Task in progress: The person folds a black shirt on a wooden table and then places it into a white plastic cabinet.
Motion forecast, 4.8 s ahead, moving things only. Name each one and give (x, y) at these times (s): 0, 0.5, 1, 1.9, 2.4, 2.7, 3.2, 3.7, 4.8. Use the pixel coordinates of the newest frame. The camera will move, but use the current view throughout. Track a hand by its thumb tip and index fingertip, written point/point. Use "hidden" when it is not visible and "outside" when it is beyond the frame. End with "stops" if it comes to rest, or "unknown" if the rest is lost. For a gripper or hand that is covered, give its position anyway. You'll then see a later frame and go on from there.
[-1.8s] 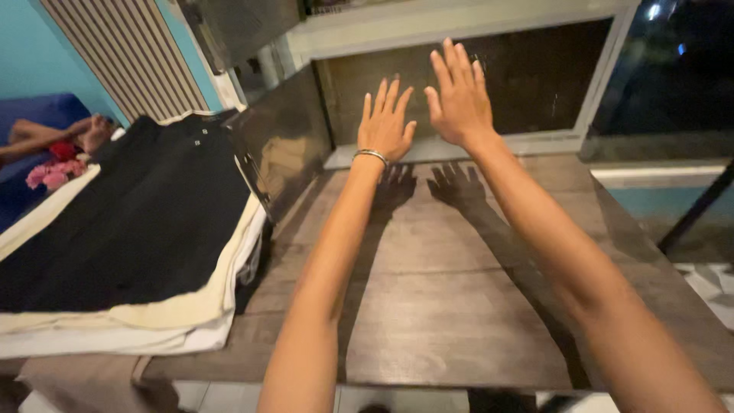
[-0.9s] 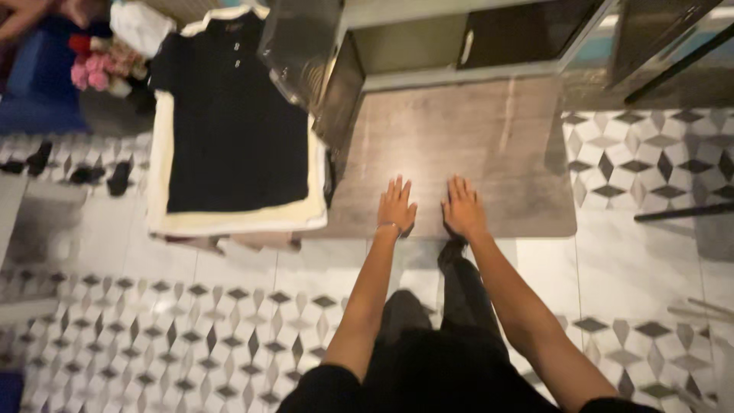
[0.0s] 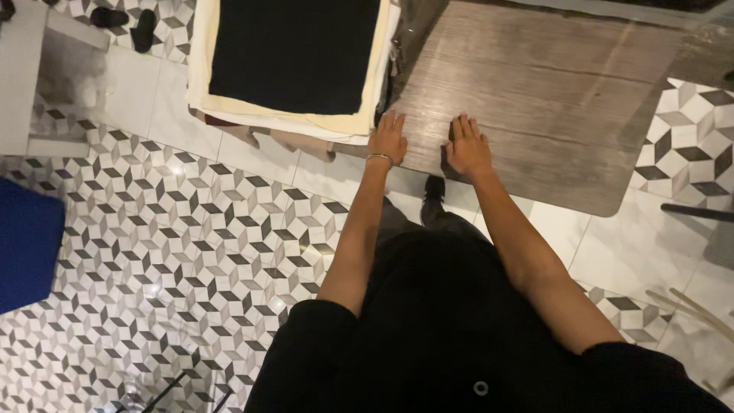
black polo shirt with white lettering: (294, 46) (294, 46) (294, 46) (294, 46) (294, 46) (301, 5) outside (300, 20) (310, 44)
left hand: (403, 140)/(401, 114) (344, 102)/(345, 72) (261, 83)/(259, 56) (238, 56)/(232, 34) (208, 11)/outside outside (228, 24)/(231, 27) (221, 29)/(219, 37) (250, 5)/outside
right hand: (447, 143)/(456, 119) (357, 110)/(359, 85) (301, 81)/(311, 57) (301, 77)/(310, 52) (275, 54)/(291, 32) (275, 52)/(291, 32) outside/(281, 4) (285, 26)/(313, 24) outside

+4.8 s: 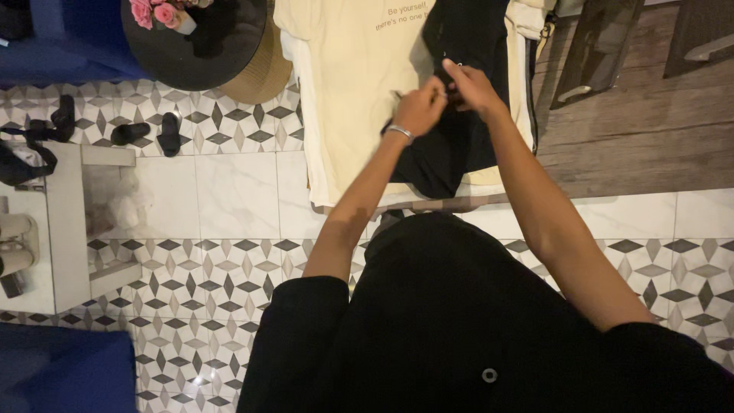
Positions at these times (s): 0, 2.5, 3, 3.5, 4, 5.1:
black polo shirt with white lettering: (459, 109) (448, 88) (468, 141) (547, 170) (631, 196) (633, 135)
left hand: (443, 96)/(439, 90) (396, 118)/(372, 128) (455, 191)/(436, 195) (561, 216)/(544, 213) (680, 224)/(662, 216) (655, 91)/(638, 83)
right hand: (449, 69)/(458, 74) (576, 66)/(578, 52) (595, 181)/(599, 175) (712, 216)/(714, 208) outside outside

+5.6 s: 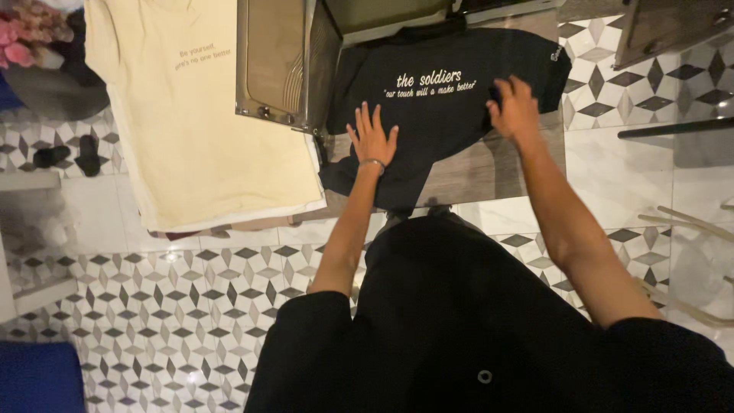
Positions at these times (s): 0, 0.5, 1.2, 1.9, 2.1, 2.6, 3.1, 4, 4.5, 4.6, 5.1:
black polo shirt with white lettering: (436, 109) (432, 113) (449, 119) (447, 117) (444, 119) (449, 132) (451, 132) (448, 127) (452, 122) (453, 121) (458, 121)
left hand: (396, 127)/(376, 103) (388, 151)/(376, 148) (373, 133)/(355, 127) (430, 194)/(425, 162) (416, 200)/(418, 172) (421, 169)/(419, 172) (412, 184)/(406, 165) (356, 131)/(341, 135) (362, 100)/(340, 105) (373, 98)/(353, 94) (410, 132)/(399, 105)
right hand: (489, 105)/(499, 80) (469, 120)/(472, 120) (515, 114)/(539, 103) (457, 194)/(456, 162) (468, 185)/(464, 173) (477, 173)/(478, 164) (482, 166)/(489, 143) (491, 149)/(492, 126) (484, 134)/(493, 122) stops

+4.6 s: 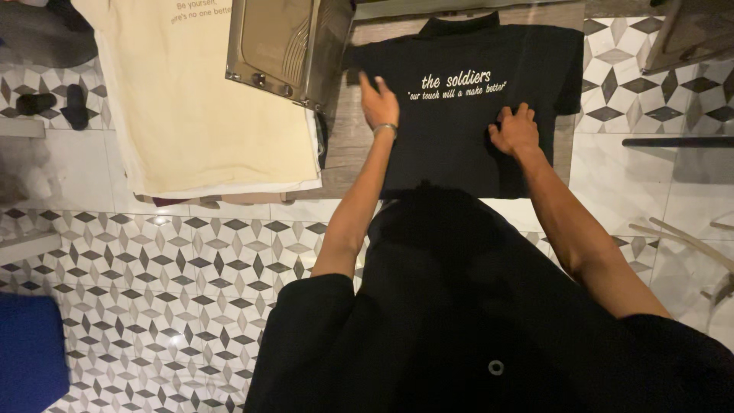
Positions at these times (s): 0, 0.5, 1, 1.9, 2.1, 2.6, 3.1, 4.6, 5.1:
black polo shirt with white lettering: (461, 112) (466, 113) (466, 111) (437, 125) (438, 123) (430, 125) (422, 129) (458, 129) (459, 130)
left hand: (380, 79)/(360, 72) (415, 119)/(407, 89) (409, 112)/(404, 77) (376, 141)/(354, 121) (403, 136)/(389, 107) (420, 135)/(413, 105) (432, 110)/(422, 83) (422, 124)/(406, 98) (403, 125)/(392, 94)
right hand: (490, 129)/(502, 118) (490, 131)/(501, 119) (489, 139)/(499, 120) (504, 103)/(521, 79) (508, 89)/(531, 71) (503, 72)/(521, 53) (459, 141)/(456, 114) (478, 114)/(490, 81) (486, 138)/(515, 109)

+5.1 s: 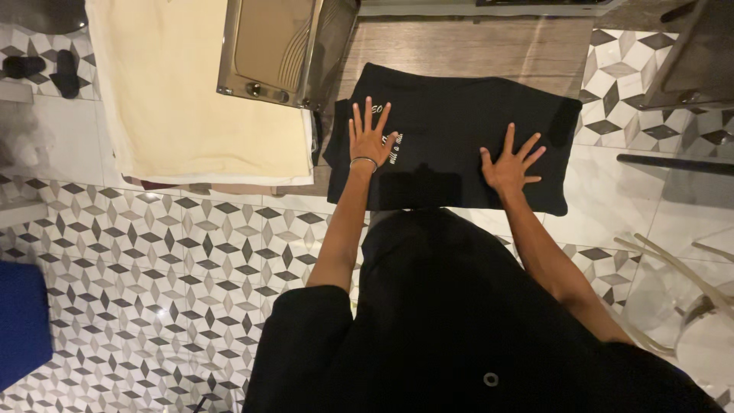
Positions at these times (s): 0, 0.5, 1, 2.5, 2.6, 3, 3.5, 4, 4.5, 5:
black polo shirt with white lettering: (453, 142) (459, 137) (461, 135) (454, 148) (452, 152) (449, 156) (449, 156) (441, 158) (444, 156) (439, 151)
left hand: (398, 132)/(390, 101) (389, 129)/(377, 102) (385, 84)/(386, 62) (359, 89)/(367, 77) (358, 102)/(367, 91) (356, 133)/(362, 123) (382, 132)/(380, 102) (356, 136)/(348, 111) (399, 135)/(394, 107) (393, 131)/(393, 105)
right hand: (480, 152)/(511, 126) (489, 129)/(508, 92) (502, 113)/(515, 79) (530, 112)/(540, 96) (528, 120)/(538, 104) (518, 143)/(527, 129) (520, 153)/(527, 134) (513, 149)/(531, 116) (498, 137)/(511, 109) (536, 115)/(552, 108)

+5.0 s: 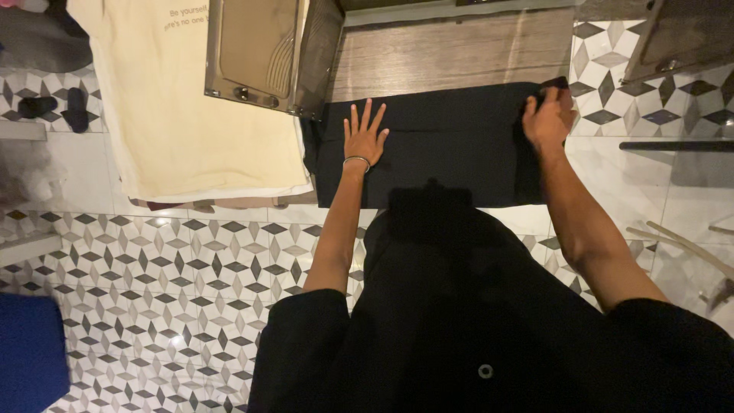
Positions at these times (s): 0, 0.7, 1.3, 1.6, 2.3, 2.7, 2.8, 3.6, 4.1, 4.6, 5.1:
black polo shirt with white lettering: (434, 147) (432, 146) (431, 148) (438, 150) (453, 139) (458, 107) (458, 103) (453, 107) (446, 119) (444, 139) (444, 130)
left hand: (387, 130)/(384, 105) (365, 135)/(361, 112) (369, 136)/(362, 112) (396, 137)/(386, 109) (391, 118)/(377, 93) (389, 85)/(376, 58) (388, 82)/(375, 54) (364, 165)/(373, 137) (356, 162)/(363, 150) (359, 173)/(358, 165) (354, 146)/(351, 141)
right hand: (528, 102)/(543, 94) (546, 94)/(562, 87) (500, 112)/(527, 85) (492, 122)/(514, 95) (472, 125)/(499, 90) (482, 90)/(504, 53) (483, 85)/(504, 49) (440, 181)/(436, 147) (453, 179)/(456, 170) (465, 167)/(466, 160) (472, 156)/(483, 131)

